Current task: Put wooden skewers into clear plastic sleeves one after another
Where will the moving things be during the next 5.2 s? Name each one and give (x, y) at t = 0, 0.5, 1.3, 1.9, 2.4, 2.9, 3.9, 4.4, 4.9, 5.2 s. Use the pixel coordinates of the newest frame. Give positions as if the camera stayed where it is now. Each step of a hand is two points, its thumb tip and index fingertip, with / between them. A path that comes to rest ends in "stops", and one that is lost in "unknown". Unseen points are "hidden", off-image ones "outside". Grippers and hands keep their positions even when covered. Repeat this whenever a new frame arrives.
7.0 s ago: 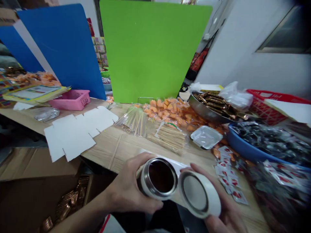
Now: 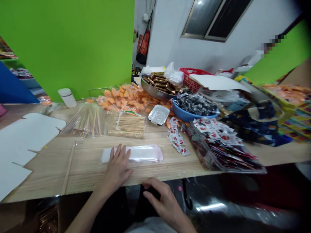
clear sleeve with wooden skewers: (69, 168) (69, 168) (69, 168) (69, 168) (64, 167) (64, 155) (90, 120) (91, 122) stops
stack of clear plastic sleeves: (132, 154) (133, 155) (128, 162) (116, 162) stops
small bunch of wooden skewers: hidden hidden hidden hidden hidden hidden hidden hidden (138, 142) (138, 165)
left hand: (129, 167)/(130, 151) (125, 162)/(132, 151) (112, 166)/(118, 158) (96, 168)/(99, 154) (63, 169)/(65, 171) (57, 161)/(60, 163) (89, 122)/(85, 116) (102, 156)/(103, 152) (126, 154)/(130, 155) (132, 157)/(136, 160)
right hand: (146, 193)/(143, 187) (146, 163)/(139, 149) (144, 168)/(142, 159) (134, 167)/(131, 156) (137, 165)/(134, 156) (141, 150)/(139, 147) (133, 128)/(131, 128) (134, 128)/(131, 129) (144, 144)/(145, 146) (146, 171)/(147, 167)

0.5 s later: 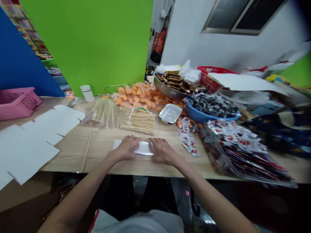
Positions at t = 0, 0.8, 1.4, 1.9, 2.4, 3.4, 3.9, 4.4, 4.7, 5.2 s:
clear sleeve with wooden skewers: (87, 152) (87, 152) (87, 152) (84, 150) (84, 140) (106, 113) stops
stack of clear plastic sleeves: (142, 148) (137, 153) (125, 151) stops
small bunch of wooden skewers: hidden hidden hidden hidden hidden hidden hidden (148, 136) (147, 155) (150, 160)
left hand: (135, 153)/(142, 144) (123, 155)/(128, 149) (109, 154)/(112, 143) (83, 151)/(84, 153) (79, 143)/(81, 146) (105, 114)/(102, 108) (115, 144)/(117, 141) (137, 144)/(140, 146) (142, 147)/(145, 151) (138, 151)/(139, 154)
right hand: (154, 157)/(148, 143) (152, 161)/(150, 152) (142, 158)/(140, 148) (145, 157)/(143, 148) (150, 144)/(148, 140) (144, 123)/(142, 124) (144, 123)/(141, 124) (154, 138)/(154, 140) (154, 161)/(155, 159) (169, 149)/(163, 153)

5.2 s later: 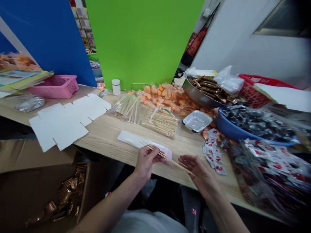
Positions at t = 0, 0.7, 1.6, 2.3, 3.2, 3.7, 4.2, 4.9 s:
small bunch of wooden skewers: (170, 161) (165, 168) (181, 158) (161, 148) (159, 143) (164, 156) (157, 167) (145, 187)
clear plastic sleeve: hidden hidden hidden (148, 144) (156, 143) (165, 159) (134, 164) (146, 189)
left hand: (161, 148)/(159, 151) (167, 164)/(166, 167) (173, 180)/(171, 161) (173, 181)/(173, 163) (127, 136)/(129, 138) (168, 157)/(162, 157) (167, 162)/(164, 170) (174, 168)/(176, 169)
right hand: (194, 155)/(183, 158) (173, 173)/(172, 177) (191, 161)/(195, 168) (169, 151)/(167, 148) (179, 150)/(180, 155) (174, 157)/(173, 161) (172, 153)/(166, 143) (177, 160)/(178, 163)

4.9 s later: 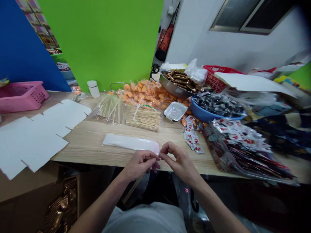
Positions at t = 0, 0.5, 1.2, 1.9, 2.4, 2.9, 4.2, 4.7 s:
small bunch of wooden skewers: (135, 186) (137, 195) (143, 193) (149, 190) (146, 199) (146, 201) (88, 141) (85, 141)
clear plastic sleeve: (136, 188) (138, 197) (172, 194) (151, 190) (148, 199) (147, 200) (90, 141) (86, 140)
left hand: (159, 161)/(161, 161) (163, 167)/(169, 168) (164, 194)/(172, 201) (160, 157)/(159, 159) (152, 162)/(154, 159) (147, 165)/(150, 168) (83, 141)/(82, 141) (106, 141)/(106, 139)
right hand: (161, 153)/(162, 155) (163, 161)/(159, 163) (178, 184)/(176, 188) (168, 169)/(165, 165) (156, 163)/(158, 164) (157, 167)/(155, 169) (151, 123)/(149, 124) (148, 119)/(145, 120)

